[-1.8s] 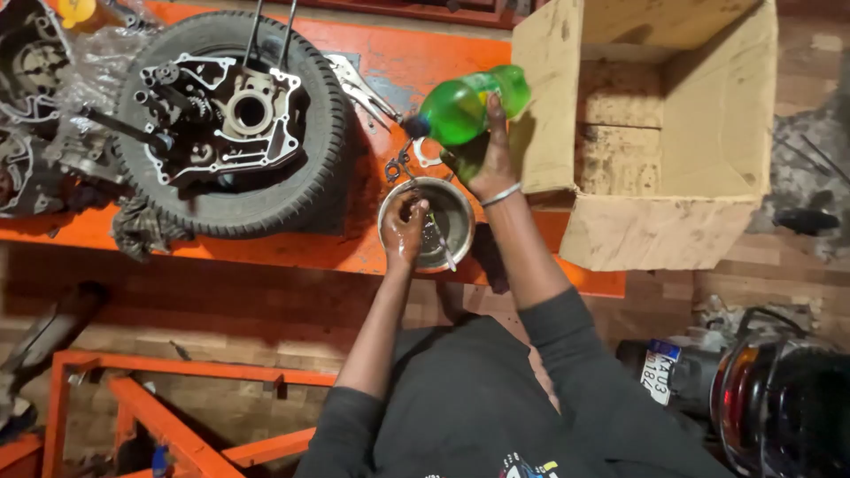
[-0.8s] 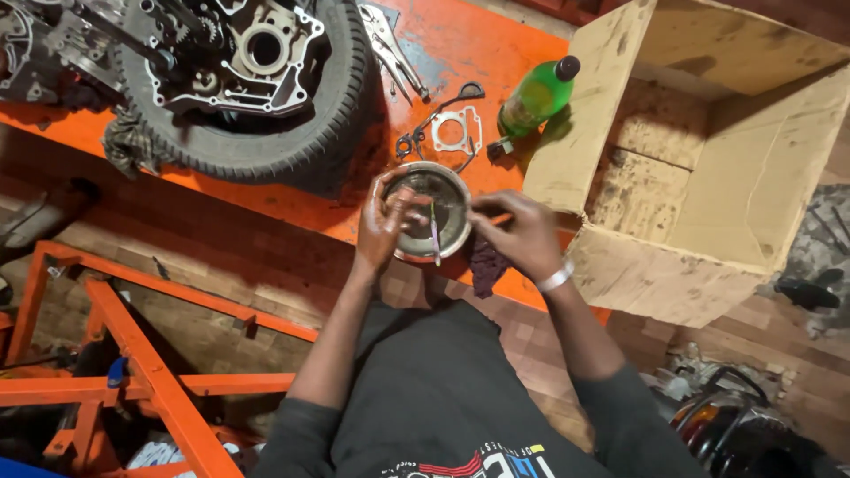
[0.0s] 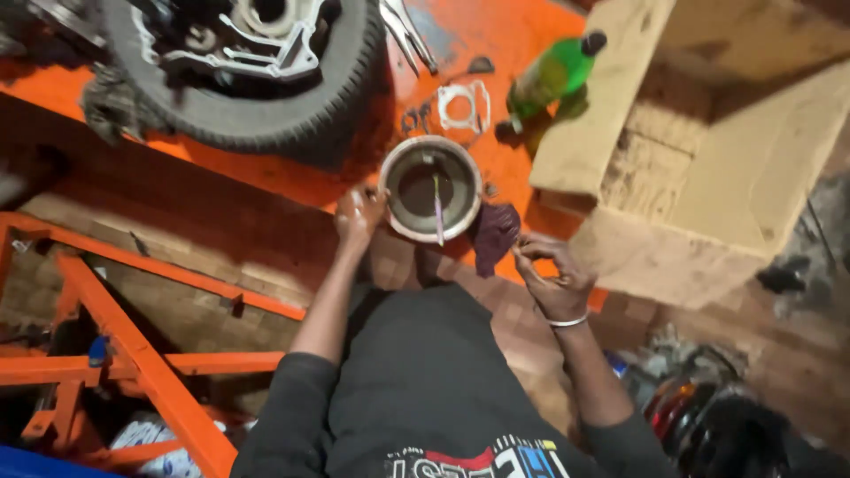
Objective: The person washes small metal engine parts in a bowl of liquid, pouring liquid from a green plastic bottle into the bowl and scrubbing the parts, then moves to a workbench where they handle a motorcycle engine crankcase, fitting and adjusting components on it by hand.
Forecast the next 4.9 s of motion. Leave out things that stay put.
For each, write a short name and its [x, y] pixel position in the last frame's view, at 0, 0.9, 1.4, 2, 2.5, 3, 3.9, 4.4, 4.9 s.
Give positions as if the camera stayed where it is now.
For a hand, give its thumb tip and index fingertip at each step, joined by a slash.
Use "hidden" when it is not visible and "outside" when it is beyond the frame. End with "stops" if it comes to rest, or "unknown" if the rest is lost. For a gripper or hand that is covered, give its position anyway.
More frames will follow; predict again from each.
purple and green toothbrush: [438, 210] [438, 210] [438, 210] [438, 210] [438, 210] [438, 210] [438, 210] [438, 210] [440, 186]
bunch of small metal engine parts: hidden [325, 211] outside hidden hidden hidden hidden hidden hidden
bunch of small dark metal rings and clips: [416, 118] [416, 118] [416, 118] [416, 118] [416, 118] [416, 118] [403, 108] [405, 161] [415, 186]
left hand: [385, 191]/[377, 194] [346, 211]/[345, 199] outside outside unknown
right hand: [514, 263]/[519, 257] [461, 177]/[443, 179] [352, 206]/[351, 207] [267, 293]/[261, 288] [411, 204]/[405, 195] [470, 201]/[486, 188] [401, 100]/[398, 92] [422, 149]/[426, 138] [449, 197]/[451, 189]

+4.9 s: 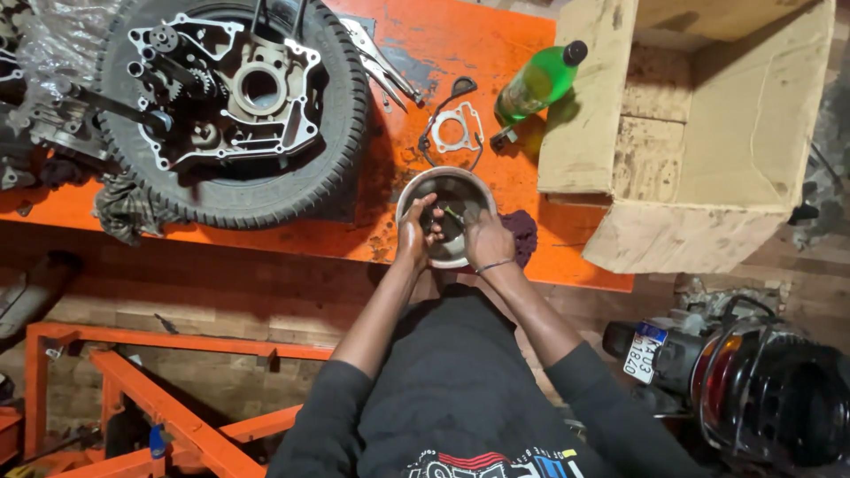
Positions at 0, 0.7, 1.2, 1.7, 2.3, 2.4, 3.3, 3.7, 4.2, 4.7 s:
purple and green toothbrush: [458, 219] [456, 229] [459, 236] [472, 210] [468, 214] [467, 225] [464, 224] [462, 221] [475, 219] [464, 243]
bunch of small dark metal rings and clips: [430, 220] [441, 215] [439, 216] [443, 219] [447, 214] [445, 220] [440, 213] [445, 210] [435, 211] hidden
left hand: [416, 201]/[433, 196] [424, 202]/[447, 203] [426, 202]/[436, 196] [428, 202]/[443, 198] [435, 197]/[456, 204] [436, 201]/[446, 201] [429, 191]/[443, 207] [422, 194]/[449, 194] [430, 198]/[439, 196] [449, 208]/[457, 220]
right hand: [470, 228]/[469, 220] [468, 258]/[459, 228] [476, 258]/[470, 232] [477, 237]/[474, 215] [474, 245]/[472, 214] [475, 240]/[472, 219] [473, 236]/[469, 222] [469, 268]/[470, 231] [482, 223]/[483, 210] [525, 68]/[531, 61]

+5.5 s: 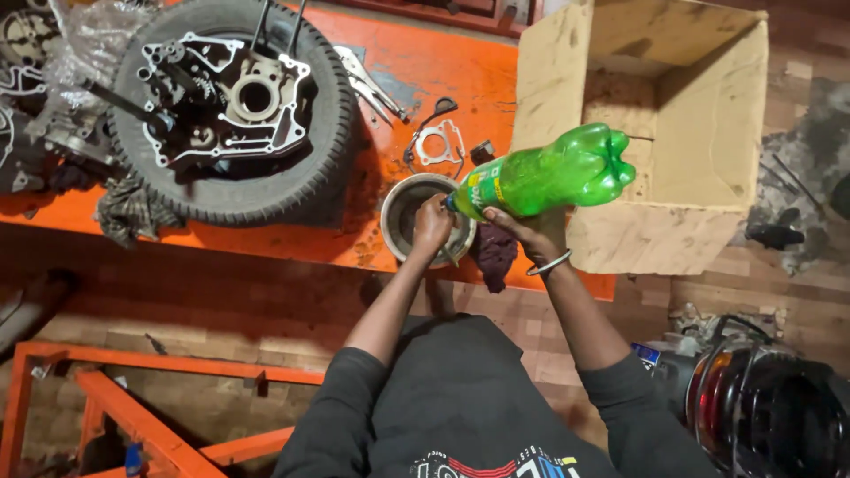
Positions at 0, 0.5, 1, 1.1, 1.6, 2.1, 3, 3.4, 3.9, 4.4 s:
green plastic bottle: [542, 179] [577, 187] [577, 184] [574, 182] [571, 173] [578, 141] [499, 112] [497, 103] stops
purple and green toothbrush: [446, 255] [449, 253] [446, 255] [445, 254] [446, 252] [446, 253] [438, 244] [450, 231] [452, 239] hidden
bunch of small dark metal rings and clips: hidden hidden [452, 207] [453, 201] hidden hidden [414, 208] [423, 182] [462, 197] hidden
left hand: [451, 198]/[454, 196] [451, 193]/[463, 192] [442, 174]/[459, 187] [448, 180]/[464, 182] [462, 191]/[455, 193] [444, 174]/[449, 192] [413, 189]/[418, 179] [443, 172]/[434, 167] [469, 205]/[471, 183] [447, 215]/[438, 194]
right hand: [490, 213]/[510, 184] [514, 221]/[532, 191] [510, 214]/[540, 169] [504, 215]/[532, 171] [501, 214]/[534, 162] [522, 175]/[540, 148] [530, 106]/[481, 106] [513, 158]/[483, 161] [514, 240]/[503, 238] [498, 237]/[488, 233]

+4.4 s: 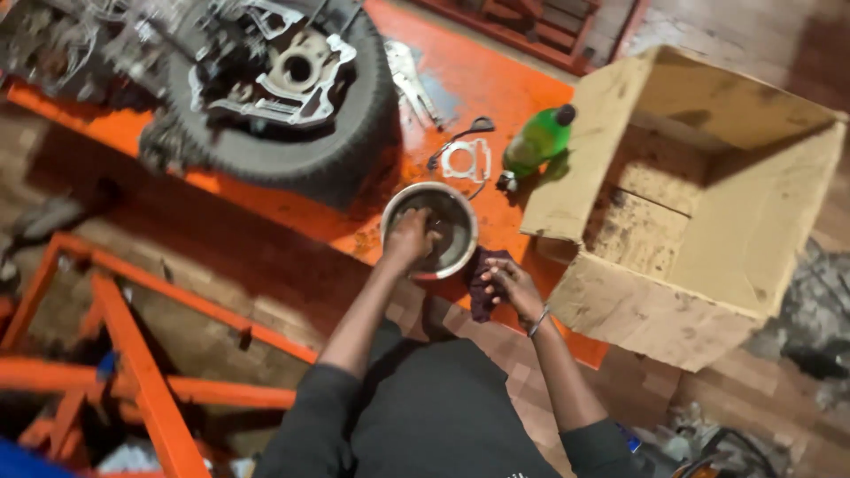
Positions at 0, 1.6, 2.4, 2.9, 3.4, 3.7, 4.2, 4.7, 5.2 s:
green plastic bottle: [537, 142] [537, 142] [537, 142] [537, 142] [537, 142] [537, 142] [537, 142] [575, 111] [584, 171]
tiny metal engine part: hidden hidden hidden hidden hidden [328, 291] [375, 252] [432, 204] [466, 189]
right hand: [493, 272]/[486, 265] [394, 365]/[390, 347] [437, 269]/[437, 270] [385, 254]/[384, 257] [367, 256]/[363, 262] [337, 281]/[335, 279] [458, 211]/[456, 188] [557, 107]/[563, 93] [521, 194]/[550, 165]

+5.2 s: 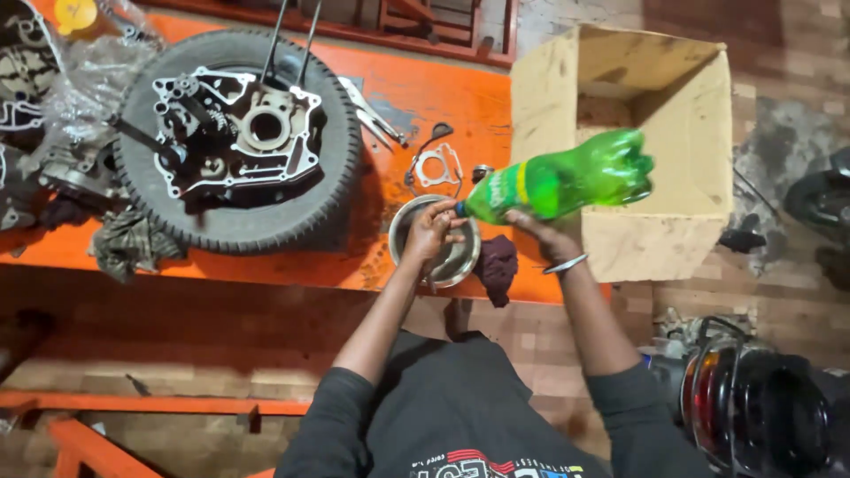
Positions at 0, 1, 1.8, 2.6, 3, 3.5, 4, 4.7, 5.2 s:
green plastic bottle: [558, 182] [520, 185] [487, 129] [498, 138] stops
maroon rag: [497, 267] [497, 267] [497, 267] [497, 267] [494, 260] [483, 249] [496, 278] hidden hidden
tiny metal engine part: [445, 219] hidden [426, 205] [451, 208] [457, 196] hidden hidden hidden hidden
left hand: [447, 213]/[454, 206] [460, 219]/[457, 211] [439, 207]/[439, 203] [472, 204]/[464, 203] [471, 199]/[463, 198] [504, 250]/[502, 234] [499, 288]/[499, 269] outside outside
right hand: [512, 217]/[525, 183] [500, 234]/[510, 184] [503, 124]/[483, 120] [521, 164]/[485, 165] [514, 281]/[516, 249] [530, 265]/[518, 243] [531, 297]/[522, 268] unknown

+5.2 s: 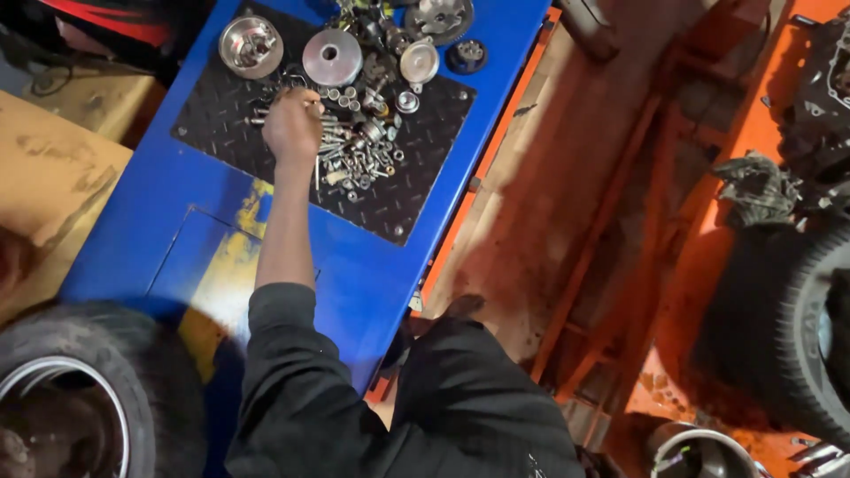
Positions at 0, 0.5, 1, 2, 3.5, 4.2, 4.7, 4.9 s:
maroon rag: hidden hidden [643, 434] outside outside outside outside outside
left hand: [316, 107]/[315, 102] [333, 122]/[328, 99] [601, 429]/[603, 420] outside outside/[658, 477] [694, 469]/[703, 460] [711, 447]/[719, 440] [722, 452]/[726, 442]

